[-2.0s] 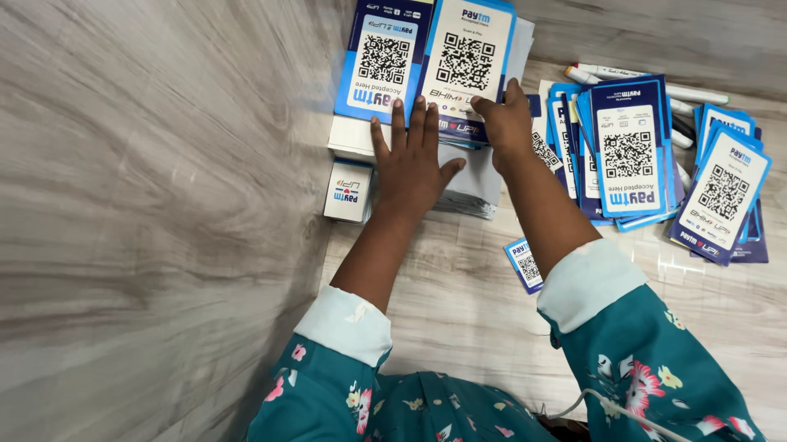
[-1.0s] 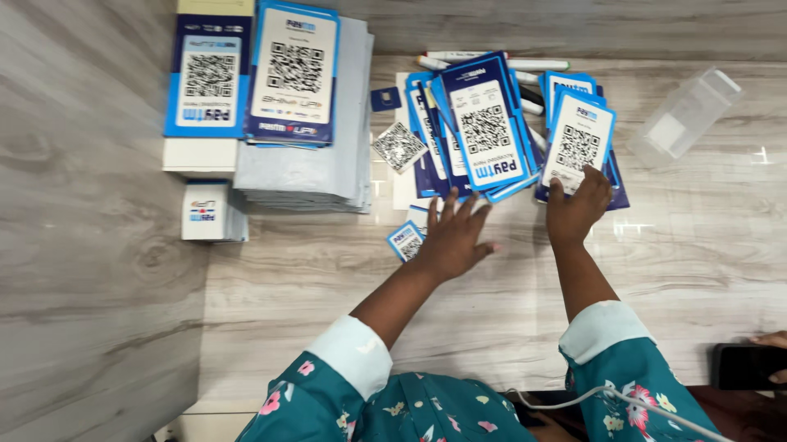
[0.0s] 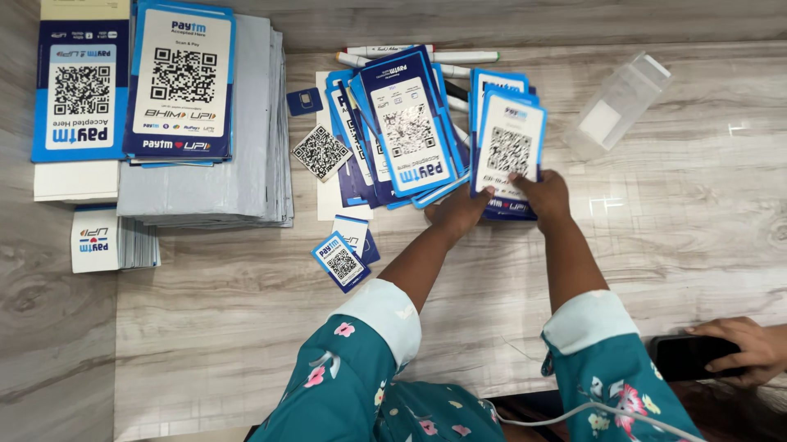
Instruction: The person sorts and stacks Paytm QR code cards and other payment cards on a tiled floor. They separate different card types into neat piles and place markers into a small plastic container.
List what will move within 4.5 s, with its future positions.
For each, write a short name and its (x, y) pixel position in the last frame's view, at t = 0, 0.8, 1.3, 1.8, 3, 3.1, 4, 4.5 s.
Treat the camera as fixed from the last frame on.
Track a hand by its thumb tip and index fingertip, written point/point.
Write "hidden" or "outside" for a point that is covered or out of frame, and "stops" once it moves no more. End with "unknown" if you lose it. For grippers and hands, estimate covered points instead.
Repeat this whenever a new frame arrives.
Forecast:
stack of Paytm BHIM UPI cards: (509, 152) (455, 240) (338, 261) (306, 264) (306, 264) (306, 264) hidden hidden
stack of blue Paytm QR cards: (407, 125) (407, 125) (407, 125) (407, 125) (388, 130) (386, 130) (295, 270) (279, 287)
white-backed Paytm card: hidden (500, 143) (500, 143) (483, 231) (420, 278) stops
left hand: (495, 188)/(483, 183) (422, 279)/(417, 269) (315, 296)/(315, 288) (426, 239)/(416, 187) (399, 186)/(349, 154) (399, 187)/(350, 155) (306, 233)/(280, 211) (364, 172)/(321, 142)
right hand: (511, 176)/(518, 180) (469, 227)/(475, 209) (422, 226)/(437, 205) (413, 256)/(434, 242) (414, 142)/(423, 149) (409, 152)/(422, 156) (327, 296)/(351, 290) (382, 167)/(430, 153)

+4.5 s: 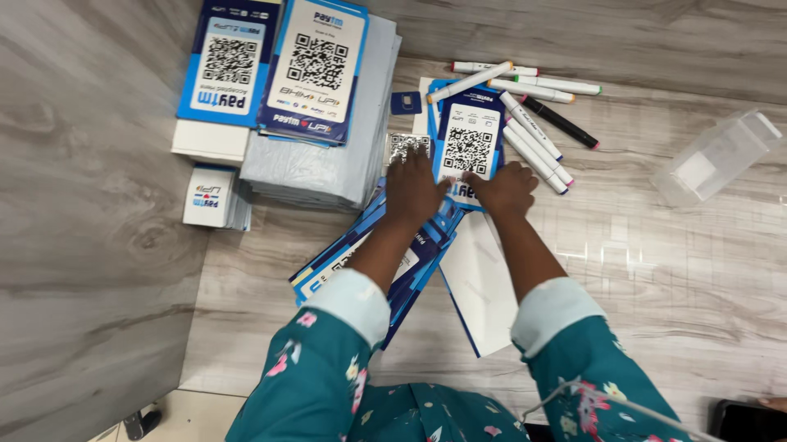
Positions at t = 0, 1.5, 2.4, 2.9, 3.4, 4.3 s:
thin bunch of blue Paytm QR cards: (469, 149) (469, 173) (360, 262) (360, 262) (360, 262) hidden
white-backed Paytm card: (477, 289) (477, 289) (493, 289) (513, 290) (547, 288) (346, 264)
blue Paytm QR card: hidden hidden hidden (474, 277) (454, 288) hidden
left hand: (451, 180)/(416, 145) (399, 145)/(399, 134) (449, 303)/(449, 245) (483, 319)/(458, 270) (443, 272)/(452, 260) (431, 230)/(418, 202)
right hand: (465, 178)/(511, 174) (469, 199)/(477, 178) (466, 323)/(528, 272) (544, 293)/(549, 278) (574, 291)/(581, 291) (449, 188)/(468, 179)

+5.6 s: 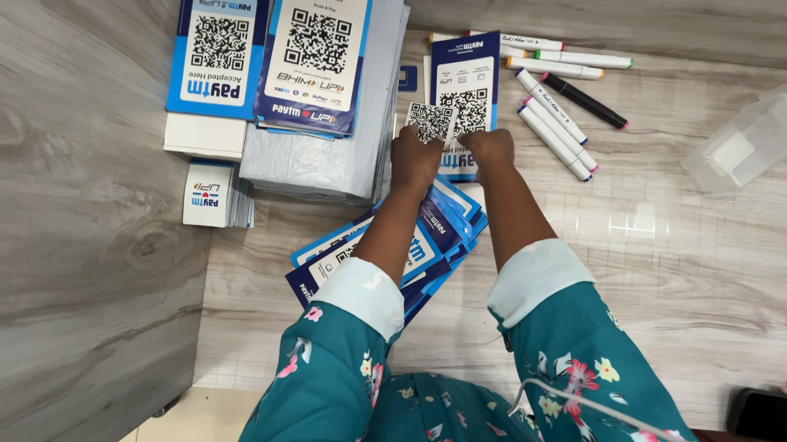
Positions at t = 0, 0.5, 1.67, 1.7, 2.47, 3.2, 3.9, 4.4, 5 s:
blue Paytm QR card: (465, 108) (519, 64) (374, 244) stops
long blank white card: hidden (459, 130) (472, 96) (474, 96) (497, 84) (246, 260) (205, 207) (170, 169) (212, 129)
left hand: (439, 138)/(413, 127) (435, 135)/(418, 110) (481, 127)/(441, 131) (476, 124)/(444, 133) (460, 95)/(451, 60) (241, 313)/(186, 254) (149, 234)/(167, 184) (144, 238)/(190, 203) (144, 106)/(188, 76)
right hand: (461, 140)/(469, 142) (530, 108)/(549, 78) (473, 157)/(497, 152) (475, 154)/(501, 153) (492, 149)/(509, 114) (283, 296)/(279, 252) (213, 237)/(214, 213) (179, 173)/(203, 135) (553, 181)/(552, 171)

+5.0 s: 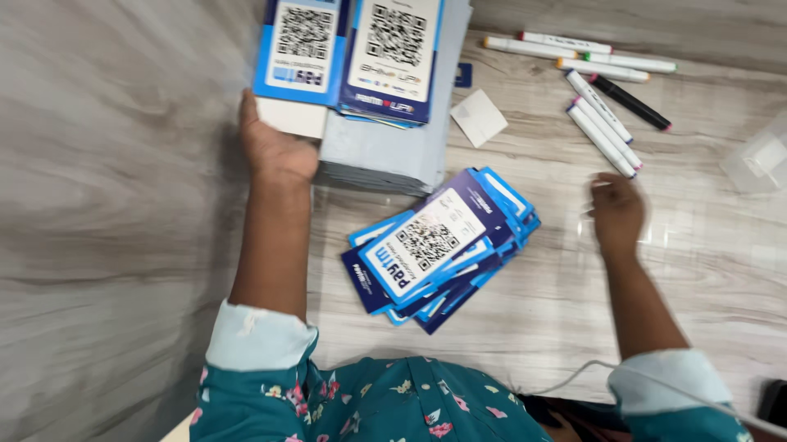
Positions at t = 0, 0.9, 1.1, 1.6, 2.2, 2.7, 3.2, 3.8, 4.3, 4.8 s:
clear plastic container: (759, 160) (649, 152) (595, 195) (617, 184) (650, 169) (633, 189) (597, 217) (595, 194) (595, 203) (566, 205)
white marker with blue ends: (600, 141) (600, 141) (600, 141) (604, 153) (657, 182) (686, 186) (599, 197) (585, 194) stops
white marker with pink ends: (609, 134) (609, 134) (609, 134) (609, 134) (609, 134) (609, 134) (609, 134) (599, 151) (700, 181) (571, 196)
left hand: (244, 88)/(280, 65) (588, 250)/(545, 185) (584, 216)/(529, 158) (585, 211)/(571, 155) (608, 182)/(632, 126) (576, 192)/(589, 200) (587, 204)/(595, 180) (567, 211)/(589, 139) (567, 212)/(580, 141) (560, 207)/(573, 146)
right hand: (597, 190)/(596, 181) (603, 219)/(632, 201) (539, 252)/(577, 216) (621, 194)/(634, 175) (678, 195)/(689, 191) (714, 199)/(741, 181) (600, 201)/(604, 191) (621, 186)/(633, 177) (739, 198)/(771, 186) (584, 199)/(596, 190)

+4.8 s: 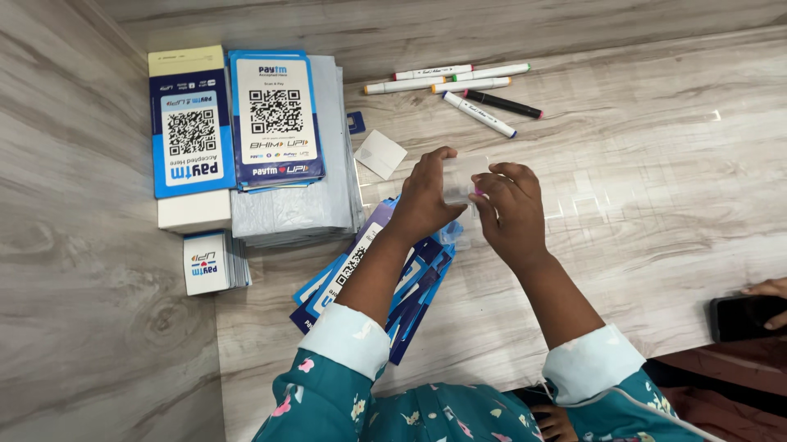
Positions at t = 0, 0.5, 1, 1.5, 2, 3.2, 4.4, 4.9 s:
clear plastic container: (457, 206) (473, 194) (475, 187) (472, 189) (464, 193) (472, 192) (474, 198) (473, 188)
white marker with blue ends: (491, 183) (494, 183) (498, 173) (495, 177) hidden (499, 181) hidden (497, 166)
white marker with pink ends: (465, 195) (470, 183) (473, 173) (475, 181) hidden (476, 181) (484, 183) (475, 168)
white marker with blue ends: (480, 114) (480, 114) (492, 116) (501, 161) (464, 185) (452, 188) (457, 191) (452, 185)
black marker with pink ends: (502, 103) (502, 103) (502, 103) (502, 103) (502, 103) (575, 152) (469, 190) (462, 187)
left hand: (465, 205)/(452, 152) (470, 207)/(460, 152) (475, 201)/(460, 144) stops
right hand: (471, 196)/(475, 186) (515, 149)/(524, 129) (514, 142)/(520, 134) (517, 170)/(535, 151) (468, 196)/(475, 177) (588, 158)/(602, 145) (471, 206)/(470, 185) (492, 126)/(502, 86)

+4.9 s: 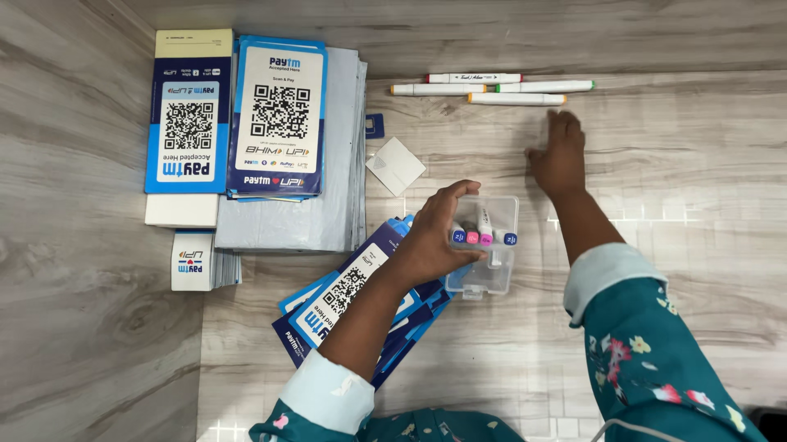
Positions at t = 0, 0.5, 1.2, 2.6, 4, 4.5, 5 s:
white marker with pink ends: (484, 228) (483, 229) (488, 235) (481, 226) (487, 245) (486, 237) (479, 231)
white marker with yellow ends: (516, 98) (509, 129) (533, 235) (501, 217) hidden (508, 233) (500, 220)
white marker with green ends: (545, 86) (545, 86) (545, 86) (545, 86) (494, 228) (493, 224) (483, 214)
right hand: (529, 154)/(551, 111) (531, 156)/(544, 147) (536, 229)/(550, 219) (510, 166)/(545, 95) (495, 227)/(518, 206) (531, 184)/(530, 163) (489, 129)/(466, 83)

